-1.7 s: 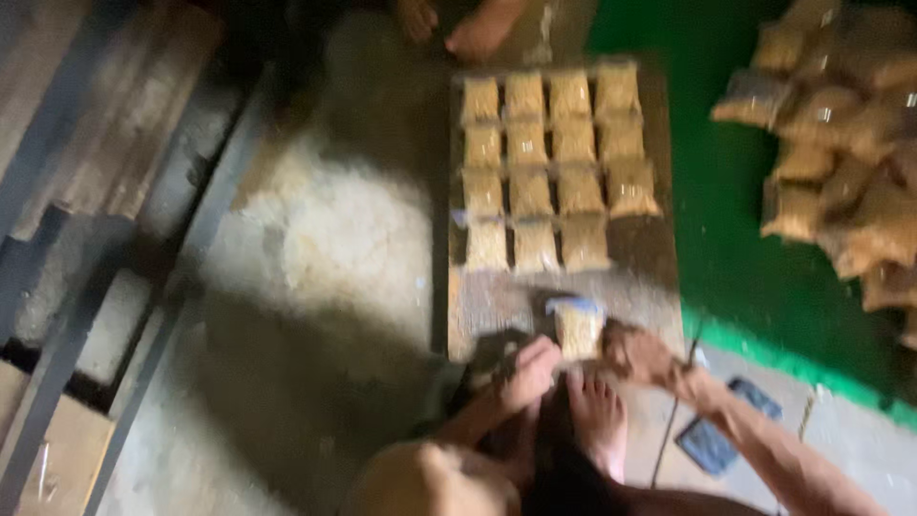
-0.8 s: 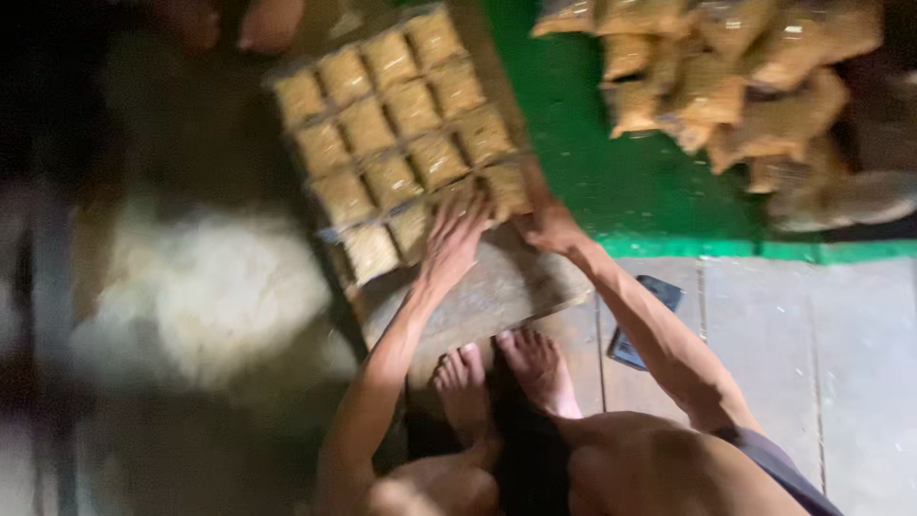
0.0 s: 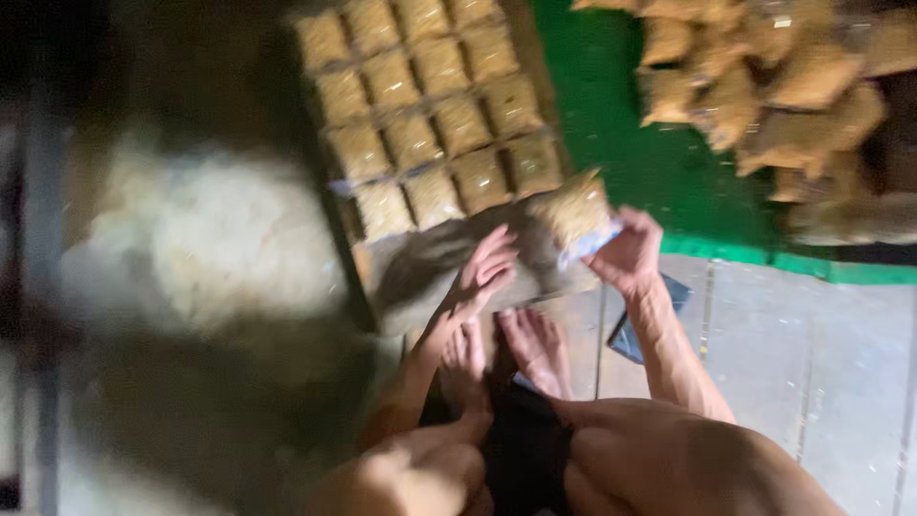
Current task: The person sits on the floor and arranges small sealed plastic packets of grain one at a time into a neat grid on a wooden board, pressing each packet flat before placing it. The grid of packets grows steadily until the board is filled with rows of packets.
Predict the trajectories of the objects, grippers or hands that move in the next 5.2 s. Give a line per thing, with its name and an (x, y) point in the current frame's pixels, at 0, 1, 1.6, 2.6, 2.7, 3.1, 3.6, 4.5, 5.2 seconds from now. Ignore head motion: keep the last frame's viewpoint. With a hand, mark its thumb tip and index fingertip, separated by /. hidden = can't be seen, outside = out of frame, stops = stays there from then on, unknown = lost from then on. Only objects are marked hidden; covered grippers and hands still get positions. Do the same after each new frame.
sealed plastic grain packet: (577, 218) (473, 285) (467, 276) (453, 271) (435, 283) (401, 269) stops
left hand: (508, 276)/(496, 230) (447, 271)/(447, 258) (463, 298)/(420, 265) (449, 291)/(420, 253) (427, 296)/(390, 264) (426, 298)/(394, 256) (537, 350)/(528, 305) (483, 267)/(489, 249) (501, 317)/(474, 296)
right hand: (621, 205)/(584, 196) (500, 260)/(489, 247) (480, 287)/(498, 229) (465, 303)/(469, 237) (446, 304)/(451, 235) (503, 274)/(522, 225) (737, 143)/(830, 111) (540, 253)/(535, 244) (535, 307)/(547, 274)

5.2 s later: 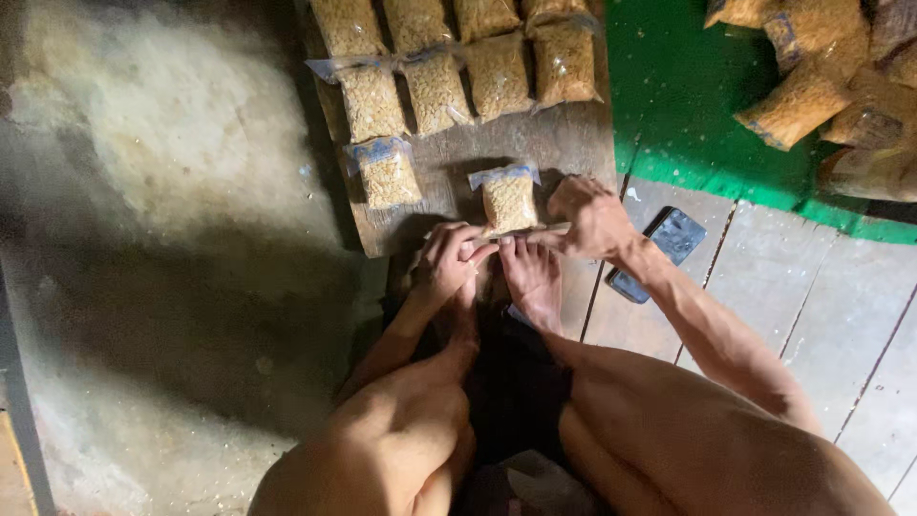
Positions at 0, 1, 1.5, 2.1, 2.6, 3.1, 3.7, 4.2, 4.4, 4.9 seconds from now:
sealed plastic grain packet: (507, 199) (456, 173) (458, 166) stops
sealed plastic grain packet: (795, 109) (795, 109) (759, 123) (538, 202) (536, 204) (551, 195) (542, 190) (542, 190) (537, 183) (519, 150)
left hand: (498, 243)/(472, 217) (476, 214)/(473, 171) (502, 217)/(505, 178) (519, 209)/(524, 163) (496, 175)/(514, 165) (532, 189)/(517, 146) (521, 241)/(504, 217) (526, 228)/(508, 196) (549, 217)/(528, 163) (471, 206)/(462, 153)
right hand: (536, 236)/(554, 199) (517, 186)/(555, 117) (747, 131)/(764, 83) (577, 189)/(564, 163) (571, 182)/(562, 166) (588, 179)/(584, 133) (566, 237)/(582, 203) (584, 210)/(583, 191) (540, 216)/(560, 146) (594, 144)/(650, 86)

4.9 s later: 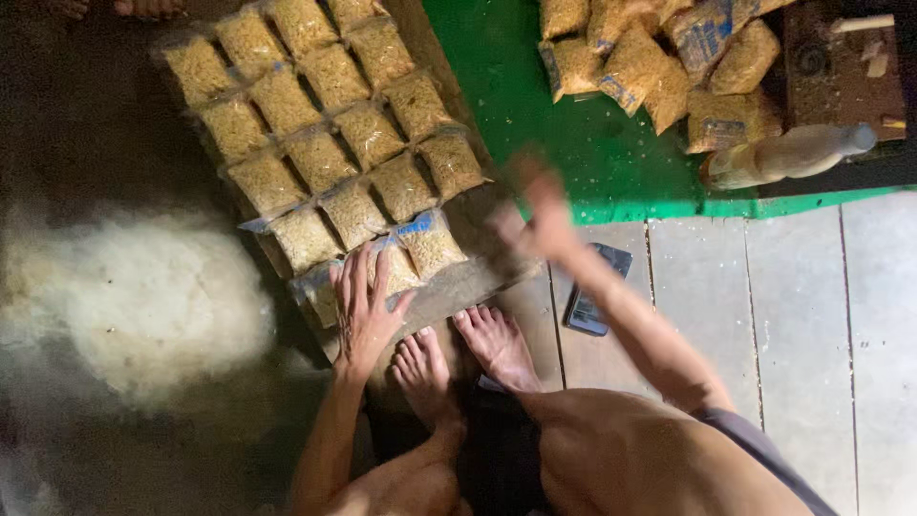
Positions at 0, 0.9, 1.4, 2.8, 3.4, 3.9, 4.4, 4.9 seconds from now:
sealed plastic grain packet: hidden (522, 223) (509, 233) (502, 218) (498, 226) (507, 229) (507, 229) (484, 214)
left hand: (415, 290)/(390, 249) (506, 249)/(486, 220) (480, 250)/(486, 234) (474, 206)/(474, 188) (511, 249)/(466, 212) (509, 281)/(492, 270) (493, 275)/(482, 249) (506, 241)/(456, 198)
right hand: (501, 207)/(522, 153) (541, 237)/(530, 220) (540, 229)/(526, 202) (527, 195)/(508, 183) (507, 221)/(516, 165) (550, 269)/(554, 237) (561, 243)/(558, 239) (496, 253)/(505, 177)

